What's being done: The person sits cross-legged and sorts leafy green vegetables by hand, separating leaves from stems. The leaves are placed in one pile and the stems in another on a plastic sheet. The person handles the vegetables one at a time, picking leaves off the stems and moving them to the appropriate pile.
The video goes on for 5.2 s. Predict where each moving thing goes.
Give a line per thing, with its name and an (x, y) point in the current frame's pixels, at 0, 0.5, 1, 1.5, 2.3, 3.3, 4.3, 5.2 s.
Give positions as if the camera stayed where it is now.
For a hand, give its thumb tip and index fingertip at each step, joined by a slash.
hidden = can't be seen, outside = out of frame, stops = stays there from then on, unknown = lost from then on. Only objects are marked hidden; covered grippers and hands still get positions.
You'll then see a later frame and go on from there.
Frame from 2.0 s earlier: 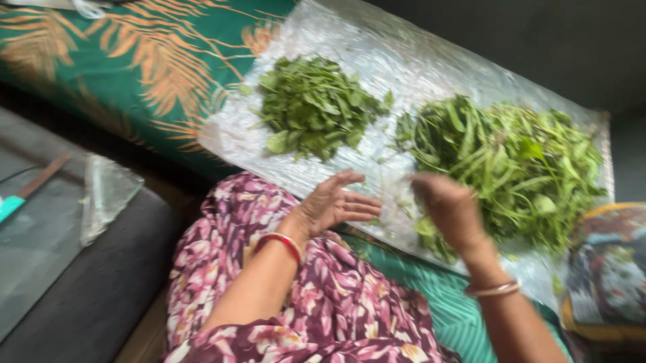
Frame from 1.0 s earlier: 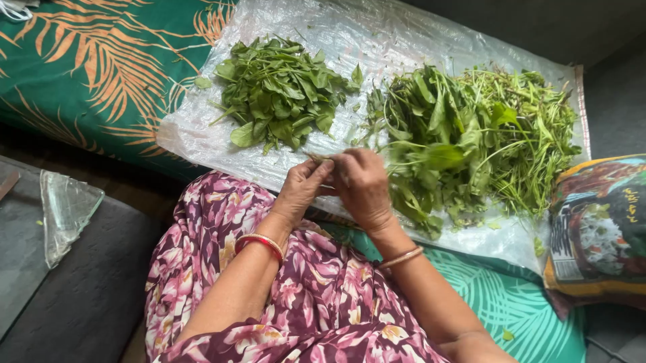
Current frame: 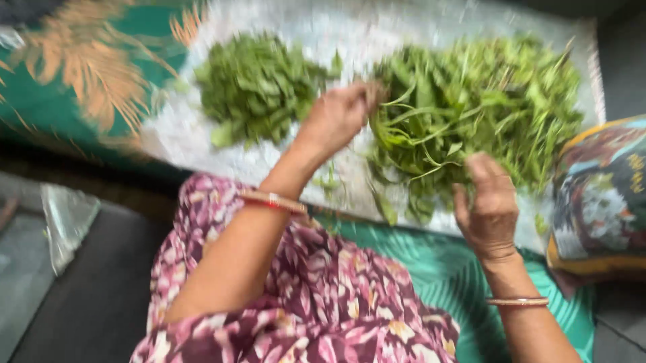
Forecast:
long-stemmed leafy green sprig: (409, 121) (431, 143) (534, 151) (460, 187) (402, 172) (338, 176) hidden hidden
green sprig with curved stalks: hidden hidden hidden hidden (364, 135) (364, 135) (367, 149) (364, 121)
left hand: (374, 91)/(379, 91) (383, 121)/(393, 94) (433, 112)/(467, 93) (426, 134)/(446, 137) (389, 143)/(404, 152) (338, 170)/(345, 174) (346, 175)/(349, 171) (329, 118)/(332, 118)
right hand: (462, 188)/(472, 160) (408, 334)/(402, 292) (416, 317)/(416, 283) (407, 265)/(403, 222) (472, 195)/(495, 171) (302, 50)/(305, 27) (388, 153)/(389, 150) (428, 147)/(435, 112)

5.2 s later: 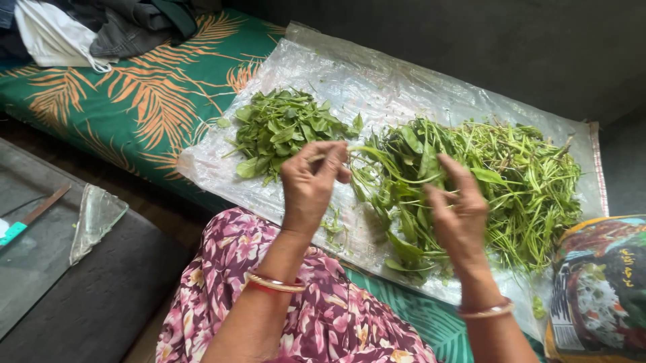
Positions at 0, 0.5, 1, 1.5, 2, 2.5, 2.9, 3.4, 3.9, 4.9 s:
green sprig with curved stalks: (371, 156) (404, 159) (375, 153) (381, 177) (382, 174) (364, 167) (375, 189) (381, 214) (377, 222) (301, 174)
left hand: (343, 149)/(346, 149) (364, 144)/(369, 138) (315, 134)/(319, 128) (329, 152)/(335, 147) (325, 150)/(332, 147) (333, 151)/(333, 147) (333, 164)/(341, 159) (361, 186)/(364, 175) (366, 195)/(374, 182) (301, 167)/(299, 167)
right hand: (429, 189)/(439, 159) (361, 220)/(385, 169) (478, 195)/(485, 176) (421, 201)/(407, 190) (409, 201)/(395, 199) (416, 196)/(415, 196) (425, 193)/(424, 200) (392, 208)/(389, 209) (379, 222)/(373, 214) (313, 88)/(320, 73)

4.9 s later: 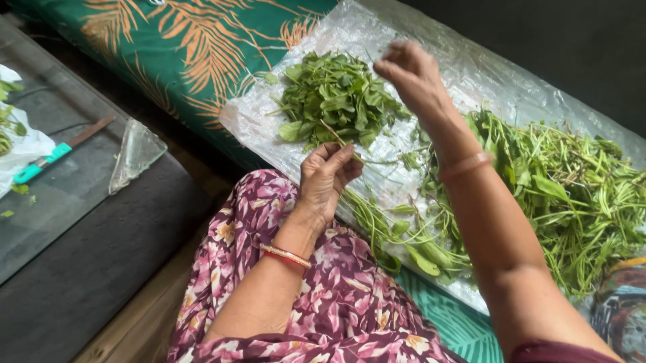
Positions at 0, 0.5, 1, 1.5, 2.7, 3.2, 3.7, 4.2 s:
green sprig with curved stalks: (353, 153) (643, 127) hidden hidden hidden hidden hidden hidden
green sprig with broad leaves: (382, 234) (382, 234) (374, 222) (404, 211) (403, 206) (397, 221) (390, 242) (377, 200)
left hand: (349, 147)/(345, 146) (371, 189)/(362, 182) (369, 178)/(362, 183) (415, 186)/(411, 173) (396, 131)/(413, 154) (428, 183)/(421, 202) (397, 169)/(395, 201) (339, 125)/(353, 135)
right hand: (379, 63)/(386, 48) (638, 152)/(633, 150) (618, 191)/(642, 168) (429, 193)/(422, 184) (467, 188)/(442, 167) (461, 188)/(447, 173) (505, 180)/(489, 182) (426, 193)/(420, 170)

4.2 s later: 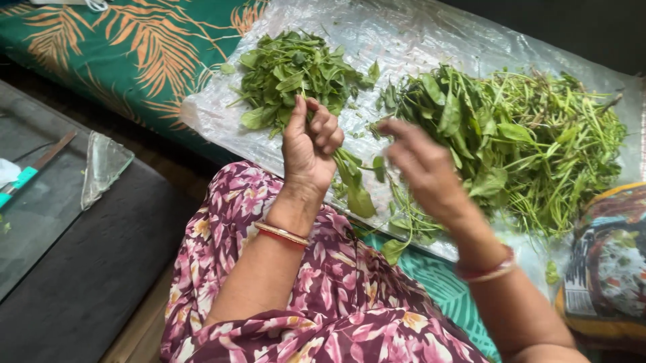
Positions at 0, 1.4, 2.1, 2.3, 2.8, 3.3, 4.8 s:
thin-stemmed green sprig: (412, 217) (405, 201) (384, 170) (382, 170) (312, 148) (303, 163) hidden
green sprig with thick brown root: hidden hidden hidden hidden hidden (417, 206) (362, 112)
left hand: (295, 96)/(312, 105) (342, 153)/(346, 159) (361, 140)/(384, 150) (351, 130)/(378, 144) (316, 128)/(319, 157) (299, 139)/(312, 143) (325, 65)/(345, 83)
right hand: (391, 151)/(383, 129) (423, 186)/(423, 183) (390, 189)/(381, 170) (398, 187)/(381, 187) (357, 162)/(361, 169) (384, 108)/(394, 114) (407, 182)/(407, 169)

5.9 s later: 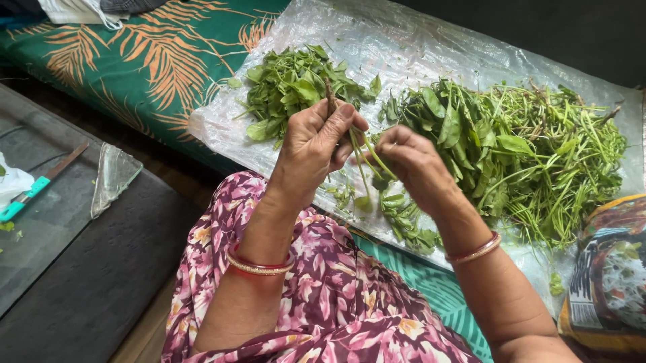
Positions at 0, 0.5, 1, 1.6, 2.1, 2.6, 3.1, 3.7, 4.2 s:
green sprig with thick brown root: (361, 146) (360, 150) (229, 111) (316, 164) (341, 169) (328, 154) (338, 156) hidden hidden
small sprig with drooping leaves: hidden hidden hidden (398, 205) (398, 205) (360, 185) (377, 198) (389, 191) (389, 177)
left hand: (346, 107)/(360, 127) (339, 102)/(351, 124) (171, 87)/(215, 112) (319, 129)/(325, 142) (369, 165)/(368, 166) (353, 152)/(353, 156) (367, 157)/(360, 163) (368, 161)/(362, 164) (369, 175)/(365, 171)
right hand: (388, 144)/(381, 144) (376, 167)/(367, 170) (348, 43)/(343, 54) (395, 175)/(404, 176) (423, 179)/(428, 181) (439, 162)/(439, 154) (397, 181)/(384, 180) (408, 183)/(411, 176) (392, 192)/(394, 181)

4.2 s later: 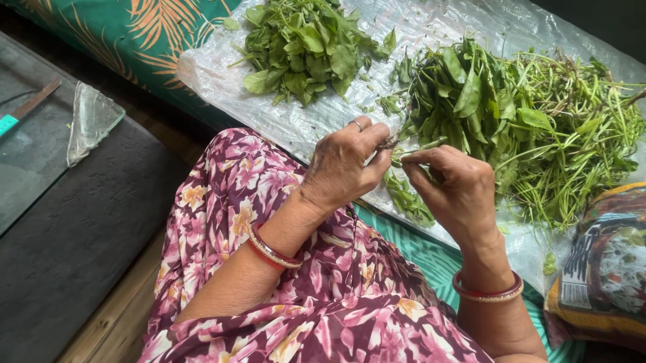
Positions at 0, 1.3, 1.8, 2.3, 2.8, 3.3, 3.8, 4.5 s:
small sprig with drooping leaves: (402, 151) (345, 145) (313, 141) (325, 150) (532, 90) hidden hidden hidden
small wilted green sprig: (409, 202) (409, 202) (409, 202) (409, 202) (409, 202) (409, 202) (413, 180) (373, 165)
left hand: (383, 147)/(380, 142) (349, 128)/(349, 133) (307, 123)/(321, 119) (322, 127)/(336, 117) (329, 127)/(354, 121) (329, 121)/(349, 122) (351, 132)/(358, 137) (360, 154)/(359, 154)
right hand: (407, 168)/(411, 156) (421, 58)/(415, 59) (320, 99)/(334, 98) (328, 149)/(327, 137) (522, 92)/(519, 85) (571, 110)/(615, 80) (411, 169)/(412, 161) (396, 168)/(386, 141)

